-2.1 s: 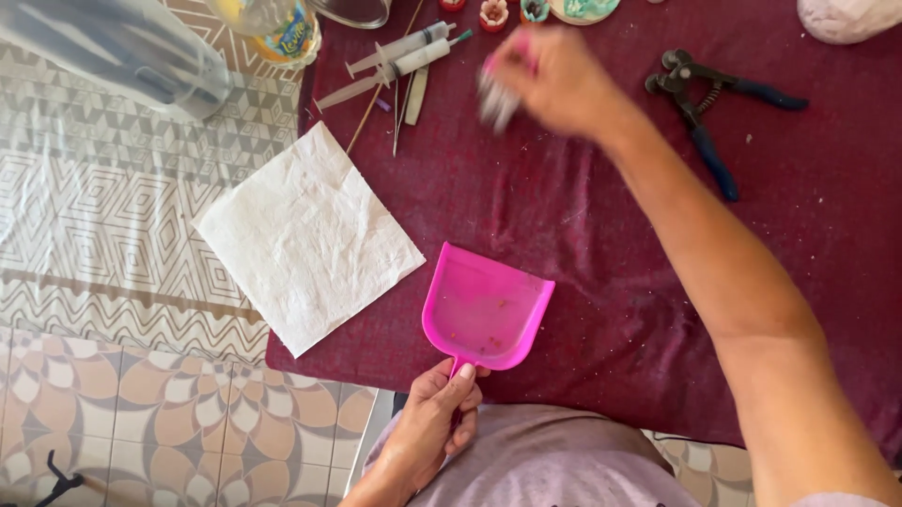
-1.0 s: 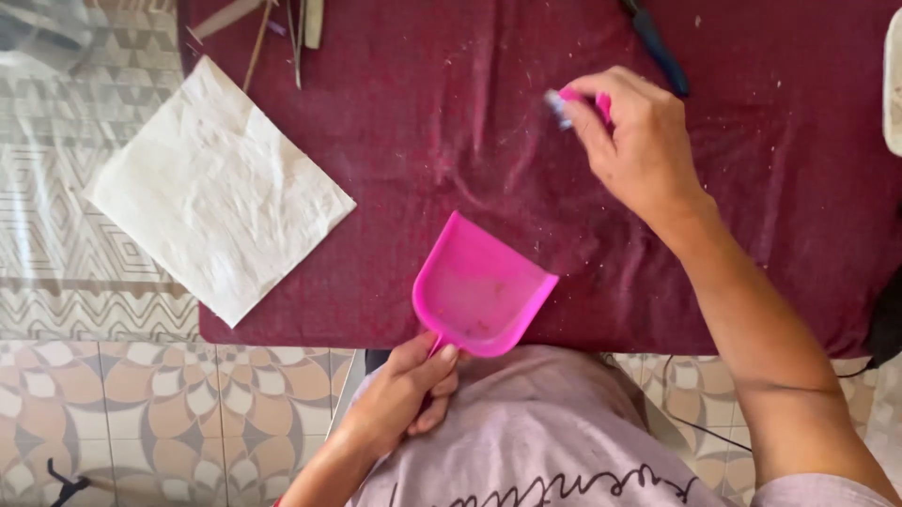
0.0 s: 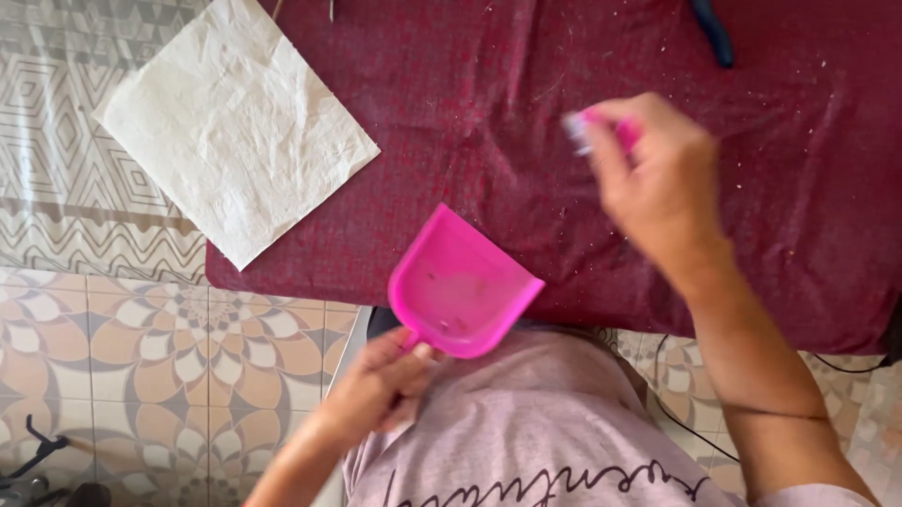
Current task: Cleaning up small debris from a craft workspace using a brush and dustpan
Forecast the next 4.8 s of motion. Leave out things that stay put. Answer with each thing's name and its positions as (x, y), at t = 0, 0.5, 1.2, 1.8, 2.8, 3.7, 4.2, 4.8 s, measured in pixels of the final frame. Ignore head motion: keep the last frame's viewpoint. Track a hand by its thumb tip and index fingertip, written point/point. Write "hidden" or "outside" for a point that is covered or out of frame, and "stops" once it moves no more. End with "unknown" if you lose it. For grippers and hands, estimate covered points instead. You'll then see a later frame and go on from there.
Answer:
pink plastic dustpan: (459, 284) (513, 215) (511, 235) (513, 246) (610, 232) (617, 228) (557, 241) (491, 297)
small pink brush with white bristles: (592, 128) (793, 140) (754, 173) (714, 153) (799, 138) (863, 75) (755, 19) (736, 164)
left hand: (428, 351)/(433, 359) (461, 237)/(434, 278) (467, 256)/(448, 284) (465, 268)/(451, 296) (561, 247)/(542, 275) (569, 249)/(553, 279) (514, 276)/(498, 312) (450, 336)/(441, 367)
right hand: (582, 131)/(586, 131) (799, 130)/(796, 123) (745, 174)/(754, 165) (695, 155)/(704, 139) (798, 137)/(801, 125) (850, 84)/(846, 81) (743, 21)/(747, 22) (722, 165)/(725, 164)

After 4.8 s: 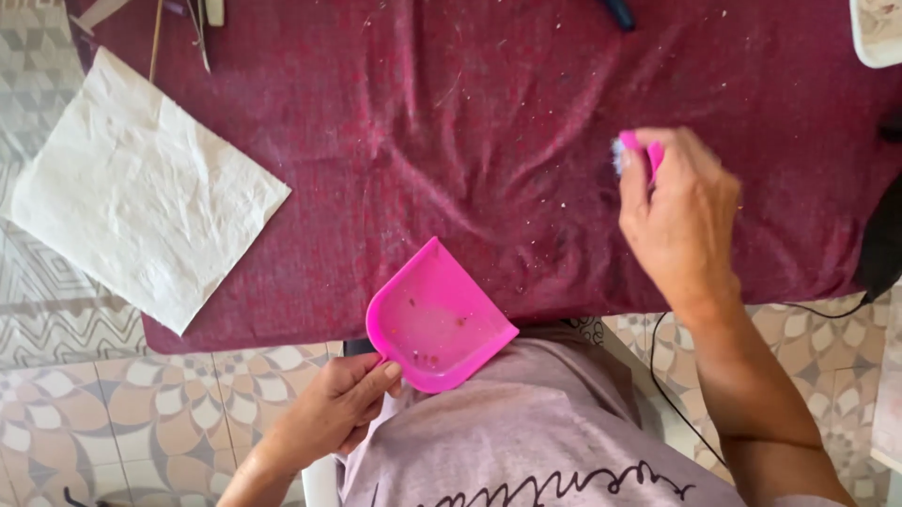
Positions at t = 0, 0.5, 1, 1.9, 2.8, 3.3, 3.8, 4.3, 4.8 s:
pink plastic dustpan: (435, 318) (439, 320) (421, 315) (385, 336) (389, 333) (369, 329) (408, 311) (469, 275) (462, 316)
small pink brush with white bristles: (631, 149) (567, 222) (461, 229) (361, 108) (419, 243) (295, 113) (425, 44) outside (616, 72)
left hand: (397, 366)/(395, 398) (402, 368)/(394, 403) (386, 368)/(388, 399) (365, 395)/(365, 430) (364, 393)/(369, 425) (352, 390)/(364, 416) (380, 372)/(385, 403) (435, 330)/(437, 364) (422, 366)/(419, 398)
right hand: (617, 153)/(623, 149) (560, 228)/(562, 220) (452, 227)/(454, 210) (359, 119)/(372, 115) (412, 249)/(417, 238) (299, 130)/(301, 141) unknown

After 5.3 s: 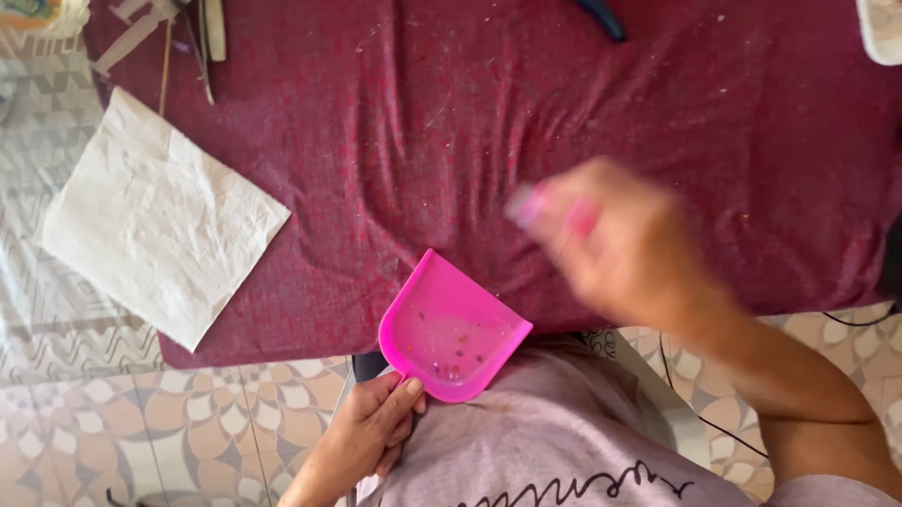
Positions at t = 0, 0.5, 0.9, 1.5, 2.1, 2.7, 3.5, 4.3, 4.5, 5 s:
pink plastic dustpan: (450, 328) (505, 307) (628, 295) (619, 285) (465, 310) (405, 360) (383, 371) (491, 224) outside outside
small pink brush with white bristles: (538, 207) (580, 254) (741, 230) (738, 175) (628, 114) (416, 208) (460, 237) (705, 106) outside outside
left hand: (416, 379)/(415, 413) (471, 350)/(464, 382) (583, 327)/(566, 355) (576, 322)/(562, 352) (438, 366)/(418, 399) (382, 423)/(390, 452) (354, 430)/(350, 459) (432, 288)/(416, 331) outside/(655, 34) unknown
right hand: (540, 222)/(535, 207) (575, 260)/(577, 249) (742, 235)/(736, 228) (745, 182)/(740, 201) (625, 127)/(621, 122) (421, 231)/(416, 224) (448, 246)/(458, 235) (720, 106)/(724, 60) outside outside

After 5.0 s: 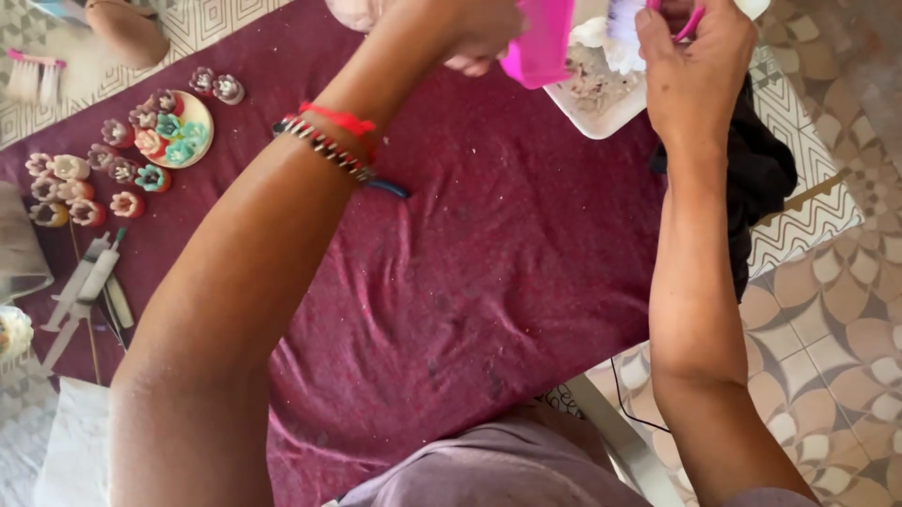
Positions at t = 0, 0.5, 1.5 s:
pink plastic dustpan: (497, 106) (566, 43) (452, 43)
small pink brush with white bristles: (643, 23) (597, 15) (439, 63)
right hand: (643, 11)/(644, 13) (609, 14)/(617, 3) (431, 105)/(450, 74)

